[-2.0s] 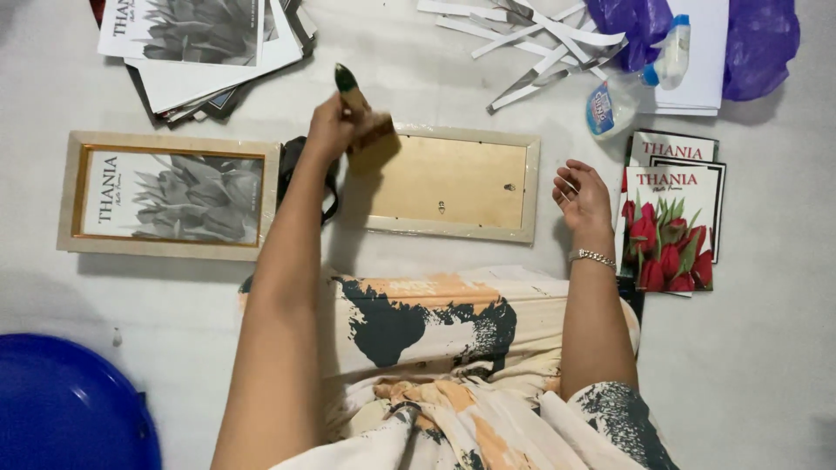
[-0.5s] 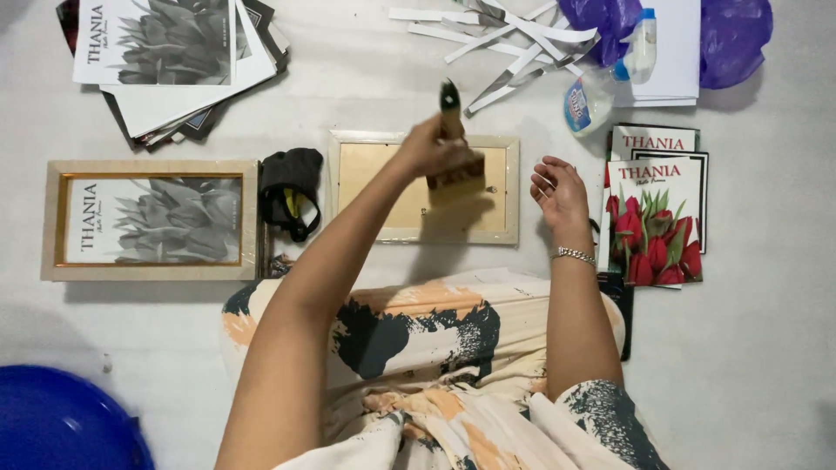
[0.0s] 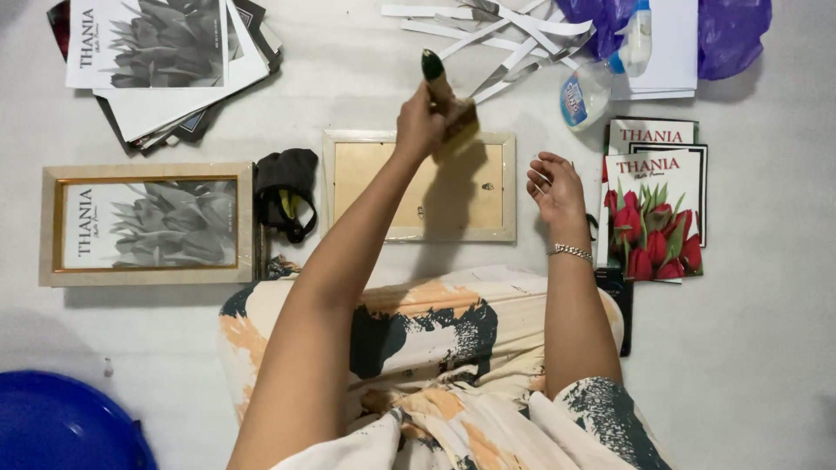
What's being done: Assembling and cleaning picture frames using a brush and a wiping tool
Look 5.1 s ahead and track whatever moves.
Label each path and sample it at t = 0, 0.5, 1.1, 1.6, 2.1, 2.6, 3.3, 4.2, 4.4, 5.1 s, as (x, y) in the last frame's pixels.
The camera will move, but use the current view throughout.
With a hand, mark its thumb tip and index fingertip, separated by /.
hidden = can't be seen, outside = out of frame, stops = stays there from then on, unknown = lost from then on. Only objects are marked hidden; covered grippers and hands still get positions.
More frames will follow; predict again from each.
wide paint brush: (451, 111) (471, 103) (482, 111) (482, 104) (401, 144) (488, 170) (421, 187) (356, 210) (324, 128) (424, 113)
left hand: (452, 110)/(446, 97) (480, 102)/(469, 91) (479, 109)/(476, 91) (492, 94)/(474, 94) (413, 137)/(400, 133) (501, 171)/(483, 168) (428, 186)/(419, 187) (357, 207)/(352, 197) (328, 129)/(314, 118) (434, 102)/(421, 95)

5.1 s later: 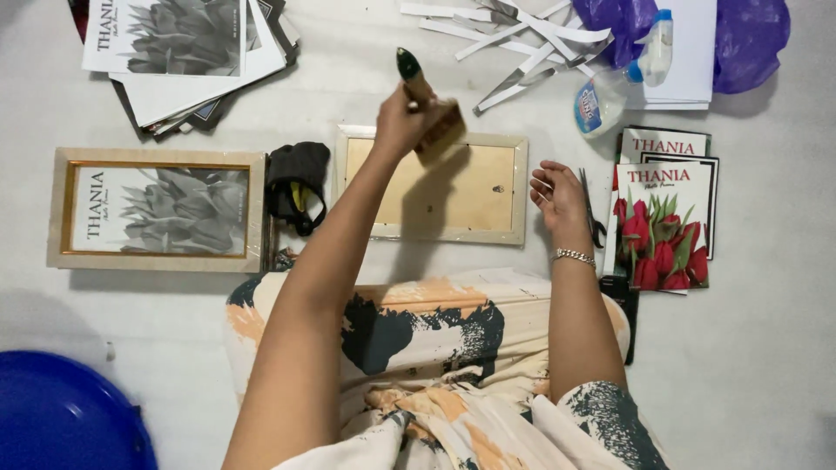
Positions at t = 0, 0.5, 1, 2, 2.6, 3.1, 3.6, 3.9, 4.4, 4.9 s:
wide paint brush: (432, 115) (475, 130) (513, 91) (564, 202) stops
left hand: (443, 104)/(429, 97) (492, 130)/(477, 119) (517, 99)/(502, 75) (512, 224)/(529, 209) (369, 217)/(366, 204) (451, 202)/(448, 187) (477, 201)/(462, 180) (480, 196)/(469, 191) (473, 206)/(471, 177) (424, 235)/(419, 228)
right hand: (548, 173)/(544, 163) (547, 170)/(545, 162) (589, 165)/(591, 158) (631, 176)/(635, 171) (568, 156)/(566, 149) (439, 227)/(443, 201) (438, 229)/(456, 200) (438, 229)/(454, 201) (445, 224)/(458, 199) (570, 216)/(580, 219)

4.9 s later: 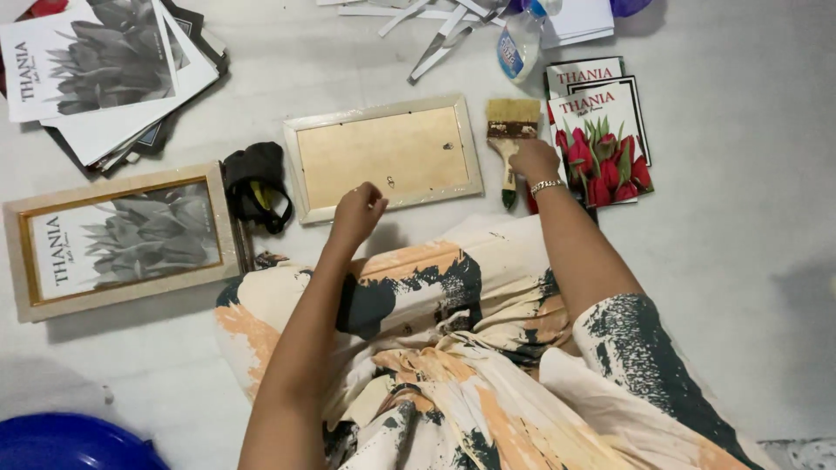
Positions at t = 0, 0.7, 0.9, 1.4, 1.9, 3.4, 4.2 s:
red utility knife: (530, 198) (530, 198) (530, 198) (532, 155) (536, 137) (460, 150) (443, 160)
left hand: (384, 204)/(378, 199) (361, 205)/(359, 204) (360, 206)/(359, 205) (353, 201)/(353, 202) (329, 202)/(327, 200) (324, 215)/(298, 199) (325, 214)/(300, 199)
right hand: (513, 159)/(522, 160) (530, 171)/(547, 161) (540, 166)/(562, 156) (541, 171)/(554, 164) (538, 138)/(552, 138) (475, 161)/(489, 159) (478, 135)/(472, 148)

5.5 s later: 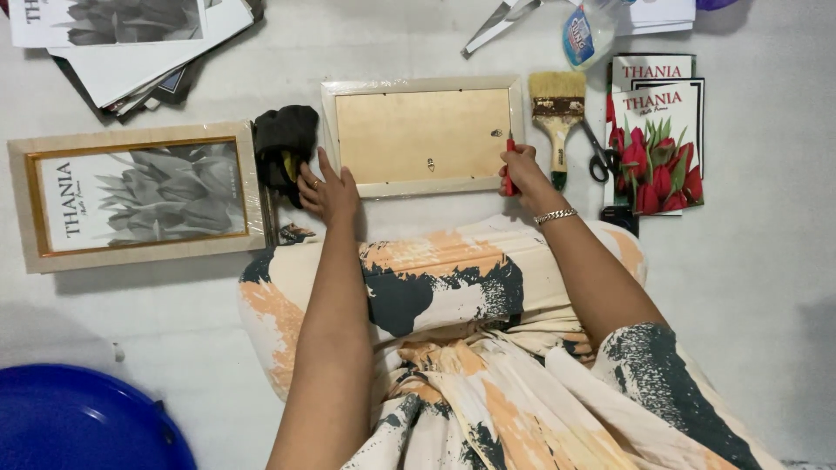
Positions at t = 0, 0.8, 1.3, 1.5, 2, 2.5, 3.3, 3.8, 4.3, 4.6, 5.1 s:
red utility knife: (509, 159) (520, 148) (480, 109) (479, 107) (485, 83) (402, 101) (421, 80) (372, 138) (370, 139) (392, 109) (406, 139)
left hand: (344, 170)/(320, 150) (346, 170)/(322, 151) (348, 170)/(324, 151) (350, 171)/(325, 151) (353, 173)/(328, 152) (354, 171)/(329, 151) (356, 172)/(332, 150) (358, 170)/(334, 149) (361, 170)/(337, 149) (361, 171)/(337, 147) (362, 183)/(334, 150)
right hand: (504, 153)/(516, 150) (510, 133)/(512, 130) (480, 120)/(482, 102) (484, 116)/(485, 100) (489, 80)/(493, 82) (411, 107)/(396, 97) (427, 81)/(418, 79) (383, 143)/(363, 135) (378, 141)/(359, 137) (362, 131)/(365, 131) (369, 134)/(374, 124)

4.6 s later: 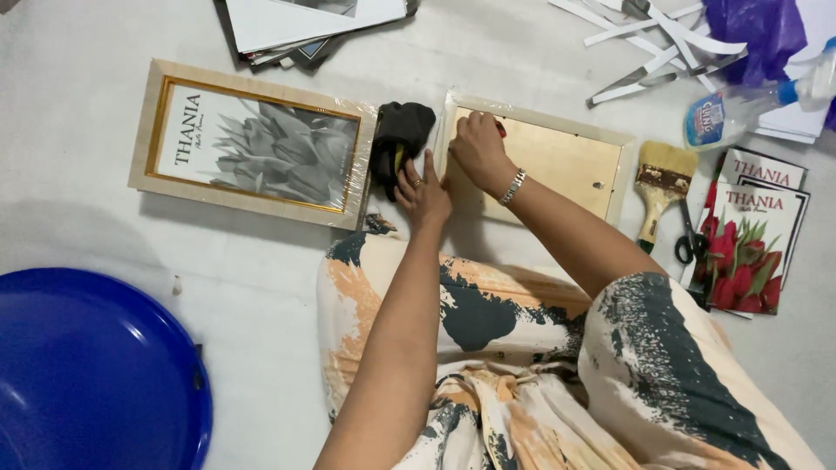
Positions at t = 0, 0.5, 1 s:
red utility knife: (498, 129) (501, 160) (504, 189)
right hand: (463, 143)/(465, 143) (459, 147)/(466, 139) (497, 196)/(499, 186)

